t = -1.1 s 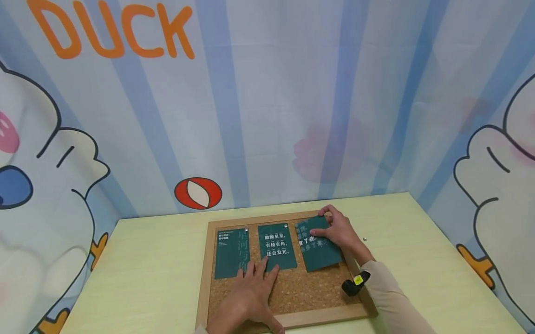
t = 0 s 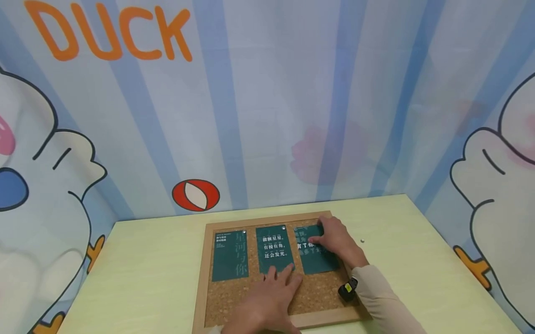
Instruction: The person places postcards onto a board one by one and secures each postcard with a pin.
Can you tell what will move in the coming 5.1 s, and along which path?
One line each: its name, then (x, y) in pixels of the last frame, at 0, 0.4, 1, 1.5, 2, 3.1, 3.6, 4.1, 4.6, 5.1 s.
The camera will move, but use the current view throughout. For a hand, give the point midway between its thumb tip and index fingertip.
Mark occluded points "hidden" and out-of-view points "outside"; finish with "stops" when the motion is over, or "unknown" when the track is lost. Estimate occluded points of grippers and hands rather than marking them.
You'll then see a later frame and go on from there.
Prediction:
small silver push pin: (362, 241) (362, 241) (362, 241) (362, 241) (362, 241) (361, 234) (339, 229) (329, 228) (320, 227) (321, 226)
right hand: (309, 228) (308, 227) (309, 227) (316, 224) (348, 233) (347, 230) (325, 225) (317, 222) stops

